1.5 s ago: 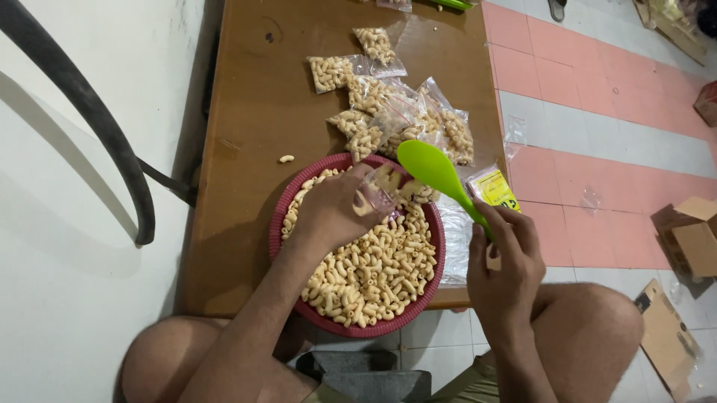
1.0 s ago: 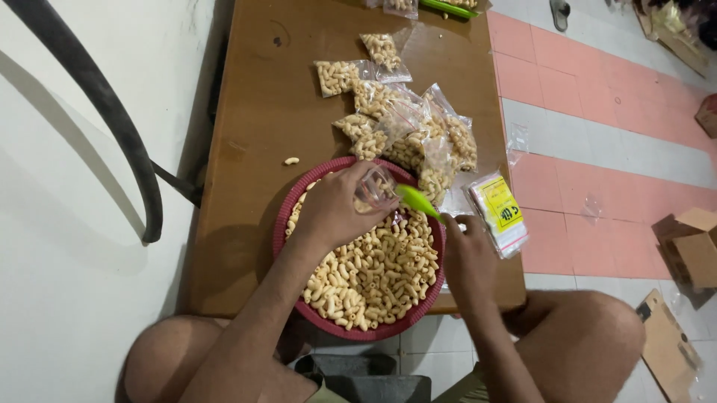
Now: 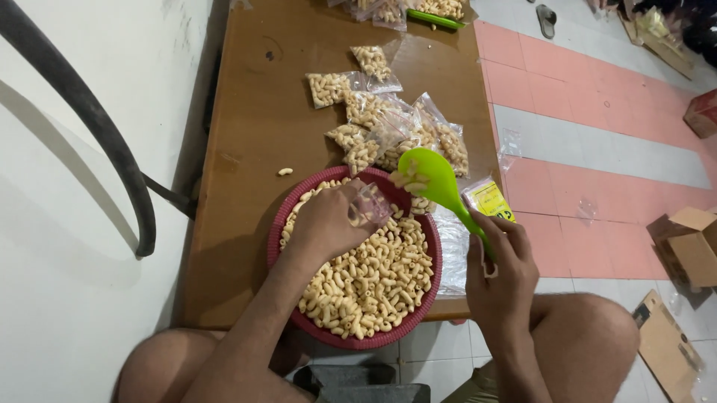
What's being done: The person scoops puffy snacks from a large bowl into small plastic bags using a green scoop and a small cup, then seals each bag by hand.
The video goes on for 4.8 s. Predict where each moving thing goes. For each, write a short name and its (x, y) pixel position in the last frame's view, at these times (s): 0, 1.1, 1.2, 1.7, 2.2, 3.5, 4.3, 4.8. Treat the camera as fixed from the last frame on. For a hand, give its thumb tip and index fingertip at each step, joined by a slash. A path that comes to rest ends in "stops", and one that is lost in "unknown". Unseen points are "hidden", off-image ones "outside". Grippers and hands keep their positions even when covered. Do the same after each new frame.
green plastic scoop: (447, 196) (399, 225) (409, 215) (443, 191) (426, 207) (435, 191) (349, 239) (413, 235)
small clear zip bag: (367, 206) (358, 193) (357, 195) (363, 199) (359, 198) (369, 202) (326, 165) (340, 174)
left hand: (375, 223)/(361, 206) (370, 209)/(356, 184) (371, 212)/(357, 185) (377, 214)/(358, 195) (353, 216)/(348, 194) (382, 222)/(363, 200) (345, 175)/(322, 146) (353, 187)/(334, 157)
right hand: (475, 241)/(474, 211) (418, 250)/(410, 232) (428, 243)/(421, 228) (478, 244)/(473, 210) (457, 243)/(447, 218) (467, 230)/(459, 207) (382, 264)/(355, 243) (434, 269)/(422, 240)

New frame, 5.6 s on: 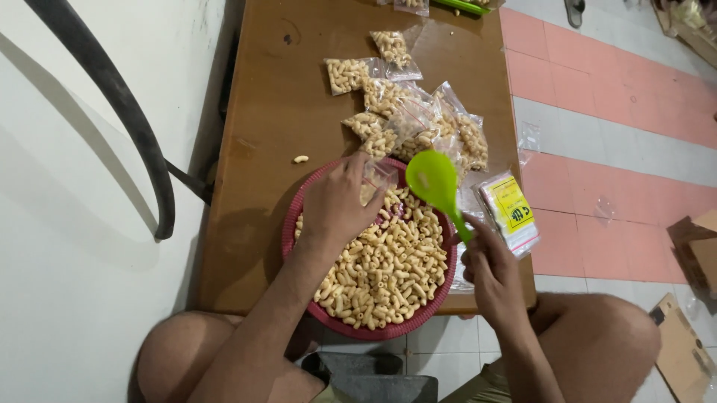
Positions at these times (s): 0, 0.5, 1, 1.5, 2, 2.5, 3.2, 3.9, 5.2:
green plastic scoop: (446, 203) (464, 185) (408, 226) (446, 197) (443, 196) (408, 226) (446, 193) (402, 223) (413, 201)
left hand: (378, 196)/(364, 167) (385, 203)/(373, 175) (384, 202)/(371, 176) (381, 205)/(367, 183) (382, 205)/(369, 184) (379, 203)/(366, 183) (381, 202)/(367, 176) (375, 194)/(363, 172) (386, 191)/(383, 166)
right hand: (478, 249)/(466, 215) (486, 231)/(479, 194) (432, 250)/(417, 230) (474, 239)/(464, 210) (464, 232)/(456, 203) (435, 249)/(418, 229) (474, 236)/(466, 201) (428, 247)/(412, 227) (430, 232)/(421, 208)

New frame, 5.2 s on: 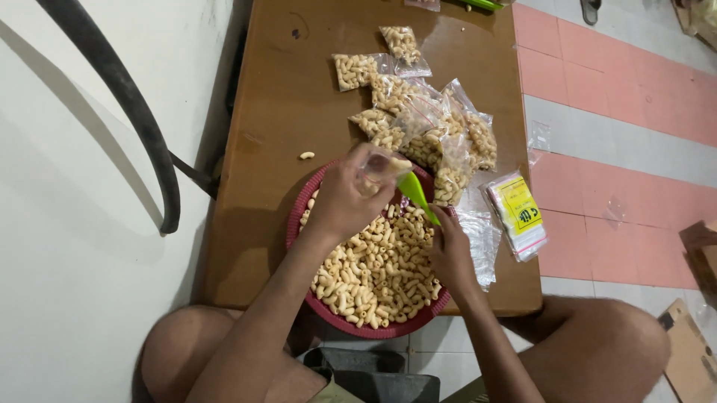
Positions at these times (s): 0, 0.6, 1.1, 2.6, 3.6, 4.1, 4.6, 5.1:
green plastic scoop: (420, 199) (430, 204) (468, 185) (488, 184) (447, 210) (450, 230) (449, 210) (458, 206)
small clear zip bag: (379, 171) (375, 169) (390, 183) (418, 187) (403, 219) (402, 217) (390, 212) (390, 211)
left hand: (393, 188)/(391, 163) (400, 181)/(387, 150) (402, 204)/(395, 177) (433, 210)/(425, 190) (421, 235)/(412, 218) (414, 231)/(409, 212) (405, 224)/(395, 208) (408, 225)/(397, 209)
right hand: (436, 231)/(428, 206) (461, 242)/(445, 215) (496, 233)/(485, 199) (528, 227)/(512, 197) (480, 229)/(460, 218) (481, 234)/(455, 226) (478, 226)/(461, 214) (488, 223)/(465, 209)

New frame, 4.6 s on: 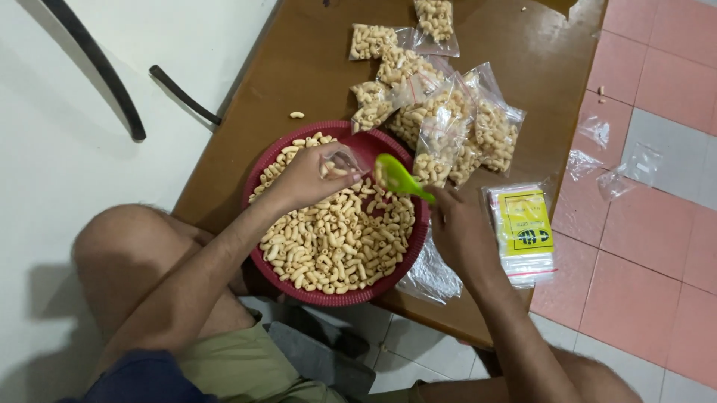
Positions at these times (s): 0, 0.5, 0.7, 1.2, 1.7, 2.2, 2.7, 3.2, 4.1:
green plastic scoop: (410, 185) (406, 176) (401, 153) (400, 163) (382, 202) (403, 163) (395, 153) (395, 174) (374, 198)
small clear zip bag: (341, 166) (339, 164) (341, 165) (337, 160) (325, 151) (332, 161) (339, 160) (332, 162) (329, 156)
left hand: (351, 181)/(351, 165) (352, 183)/(352, 166) (354, 182)/(353, 166) (352, 177)/(351, 155) (347, 161)/(345, 139) (352, 173)/(351, 157) (355, 183)/(351, 163) (348, 163)/(347, 157) (350, 158)/(353, 149)
right hand: (437, 210)/(426, 193) (433, 203)/(417, 183) (436, 194)/(419, 168) (431, 202)/(417, 176) (410, 222)/(394, 203) (433, 201)/(418, 175) (431, 195)/(416, 167) (423, 210)/(409, 183) (403, 223)/(388, 201)

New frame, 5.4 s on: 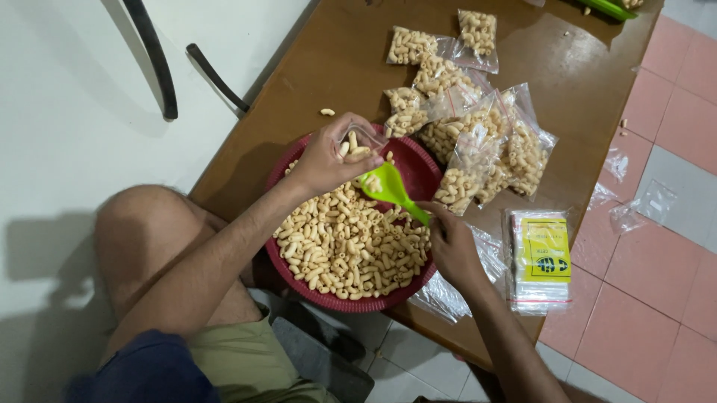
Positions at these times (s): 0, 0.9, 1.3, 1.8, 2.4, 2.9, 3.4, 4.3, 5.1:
green plastic scoop: (400, 197) (425, 179) (394, 191) (424, 154) (423, 175) (412, 185) (388, 197) (407, 158) (414, 156)
left hand: (382, 160)/(373, 133) (378, 164)/(374, 141) (378, 162)/(373, 141) (378, 178)/(373, 156) (376, 169)/(371, 147) (374, 148)/(368, 133) (373, 148)/(367, 133) (369, 174)/(363, 154) (375, 170)/(376, 147)
right hand: (435, 225)/(415, 205) (445, 219)/(436, 189) (424, 224)/(407, 201) (449, 204)/(441, 171) (445, 215)/(437, 184) (439, 225)/(425, 192) (426, 228)/(403, 202) (442, 205)/(430, 173) (449, 205)/(436, 172)

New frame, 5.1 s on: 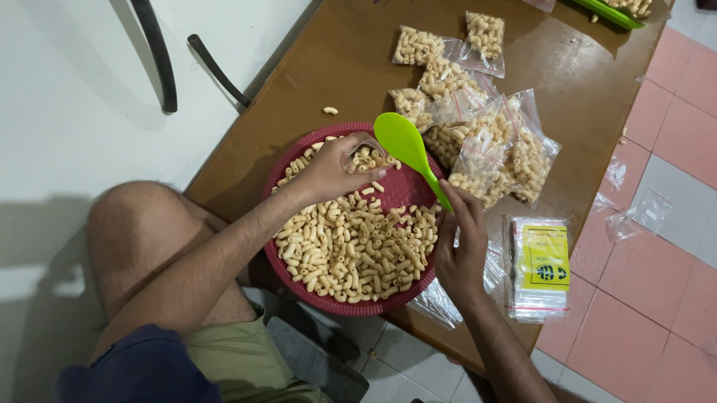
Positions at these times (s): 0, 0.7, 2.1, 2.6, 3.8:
green plastic scoop: (420, 162) (428, 163) (396, 194) (419, 184) (416, 161)
small clear zip bag: (369, 160) (357, 149) (351, 155) (354, 158) (364, 162)
left hand: (379, 175)/(380, 151) (380, 156)/(369, 133) (370, 149)/(361, 140) (374, 152)/(367, 143) (376, 180)/(375, 159)
right hand: (453, 213)/(442, 180) (456, 212)/(449, 178) (426, 231)/(410, 203) (457, 218)/(441, 195) (459, 209)/(446, 179)

